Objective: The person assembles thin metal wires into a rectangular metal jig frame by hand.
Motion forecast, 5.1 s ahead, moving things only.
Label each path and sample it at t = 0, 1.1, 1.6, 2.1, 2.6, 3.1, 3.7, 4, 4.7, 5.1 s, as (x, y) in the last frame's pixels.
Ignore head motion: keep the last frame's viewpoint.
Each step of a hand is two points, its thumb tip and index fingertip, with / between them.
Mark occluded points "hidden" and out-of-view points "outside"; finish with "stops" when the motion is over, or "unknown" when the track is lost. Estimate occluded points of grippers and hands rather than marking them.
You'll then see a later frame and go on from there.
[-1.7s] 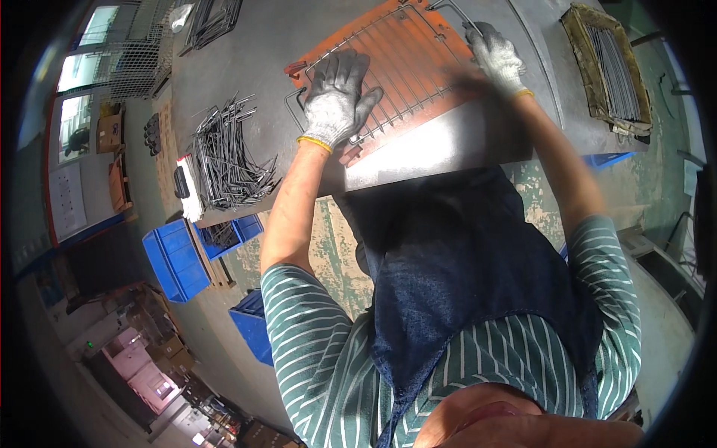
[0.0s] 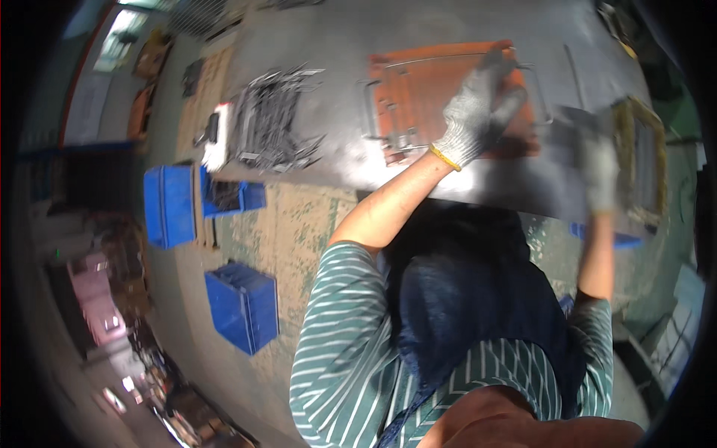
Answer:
bent metal wire: hidden (453, 122) (504, 103) (507, 101) hidden hidden hidden hidden hidden hidden
bent metal wire: hidden hidden hidden hidden hidden hidden hidden (261, 84) (431, 125) (400, 89)
left hand: (514, 95)/(503, 73) (449, 91)/(455, 98) (516, 99)/(499, 83) (517, 104)/(518, 82) (449, 84)/(437, 70) (273, 120)/(260, 128) (259, 107)/(254, 116) (255, 92)/(257, 94) (414, 93)/(431, 103) (421, 96)/(410, 91)
right hand: (582, 137)/(584, 123) (505, 165)/(504, 148) (520, 135)/(525, 130) (536, 139)/(559, 120) (532, 134)/(534, 121) (537, 132)/(536, 119) (536, 133)/(537, 120) (534, 129)/(535, 117) (444, 176)/(440, 151) (429, 154)/(415, 138)

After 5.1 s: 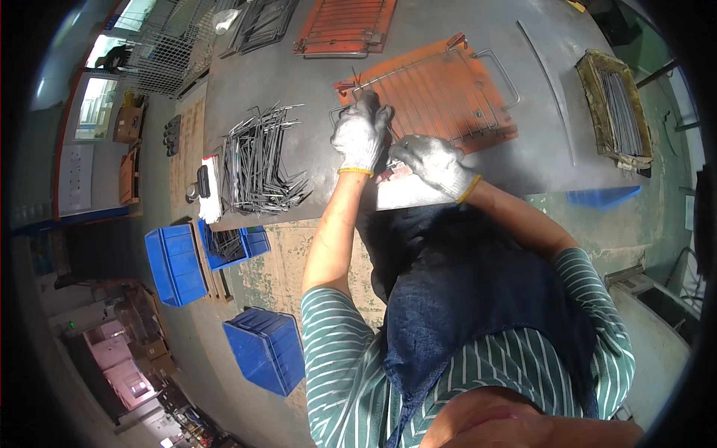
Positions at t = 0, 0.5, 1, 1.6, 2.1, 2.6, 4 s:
left hand: (388, 111)/(377, 109) (382, 126)/(375, 110) (387, 124)/(378, 106) (386, 124)/(379, 114) (384, 121)/(382, 97) (386, 121)/(386, 100) (345, 131)/(342, 141)
right hand: (409, 164)/(392, 153) (393, 178)/(384, 166) (386, 181)/(387, 162) (402, 176)/(392, 164) (399, 177)/(387, 168) (394, 176)/(388, 165) (458, 166)/(447, 154)

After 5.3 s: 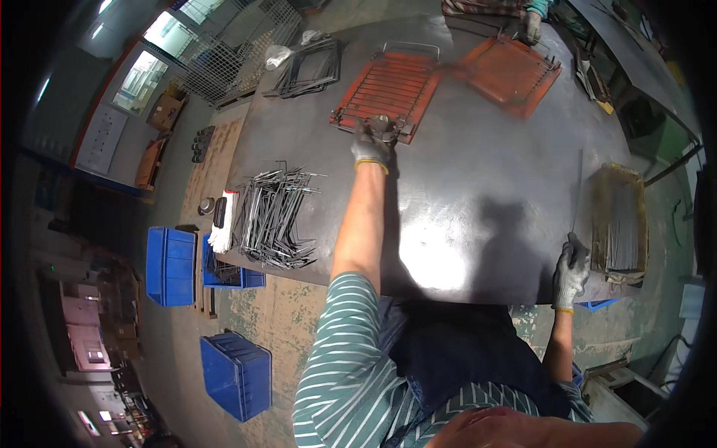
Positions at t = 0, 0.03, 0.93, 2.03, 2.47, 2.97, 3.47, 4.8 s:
orange jig with metal frame: (387, 93) (384, 93) (425, 202) (420, 194) (431, 204) stops
bunch of straight metal wires: hidden hidden (611, 212) (613, 208) (494, 229) (462, 256) (453, 260) (445, 195)
left hand: (363, 121)/(371, 119) (364, 121)/(371, 122) (341, 227)/(361, 230) (346, 203)/(348, 210) (482, 270)/(480, 227) (456, 259)/(461, 239) (467, 277)/(463, 268) (465, 185)/(463, 160)
right hand: (571, 246)/(573, 239) (570, 246)/(572, 238) (610, 225)/(615, 227) (616, 198)/(617, 180) (489, 243)/(489, 232) (475, 264)/(471, 252) (453, 275)/(449, 251) (450, 220)/(448, 225)

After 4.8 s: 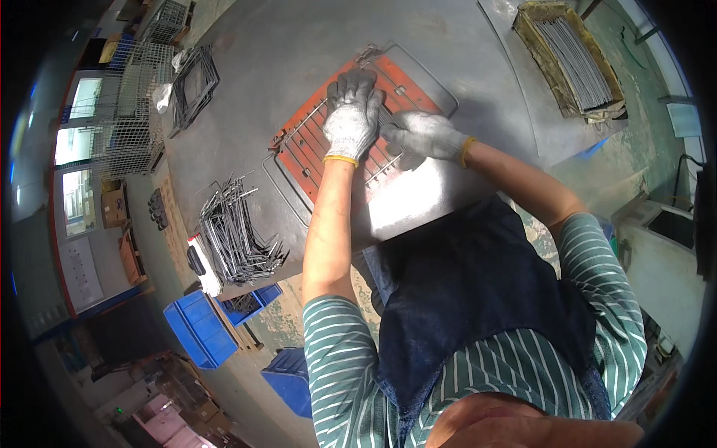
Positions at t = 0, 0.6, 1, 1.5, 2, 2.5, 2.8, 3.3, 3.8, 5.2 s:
bunch of straight metal wires: (372, 118) (371, 125) (365, 131) (359, 139) (355, 144) (375, 149) (385, 150) (374, 151) stops
left hand: (385, 97)/(370, 75) (389, 117)/(387, 91) (385, 130)/(380, 99) (371, 141)/(364, 109) (345, 161)/(326, 131) (368, 170)/(348, 141) (365, 159)/(353, 138) (312, 147)/(297, 143) (244, 224)/(240, 228) (437, 125)/(443, 136)
right hand: (389, 139)/(392, 144) (431, 93)/(433, 76) (427, 84)/(430, 78) (440, 99)/(430, 74) (438, 96)/(430, 72) (467, 94)/(467, 80) (473, 99)/(475, 86) (478, 99)/(480, 83) (473, 101)/(473, 91) (446, 176)/(449, 150)

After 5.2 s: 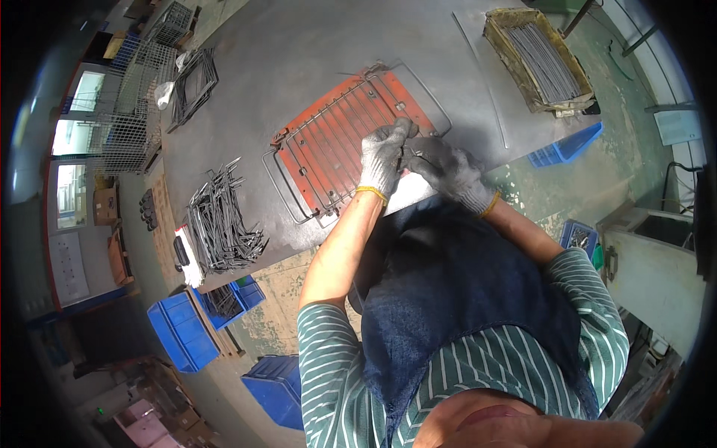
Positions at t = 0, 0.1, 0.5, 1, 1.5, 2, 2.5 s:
bent metal wire: (408, 137) (408, 135) (396, 131) (387, 112) (389, 114) hidden hidden
left hand: (404, 120)/(411, 132) (403, 119)/(410, 132) (397, 117)/(398, 132) (403, 108)/(377, 95) (405, 111)/(394, 91) (315, 131)/(301, 122) (232, 187)/(229, 194)
right hand: (413, 167)/(415, 142) (411, 163)/(409, 144) (410, 156)/(408, 150) (409, 148)/(411, 146) (423, 140)/(429, 107) (453, 123)/(448, 108) (448, 122)/(440, 107)

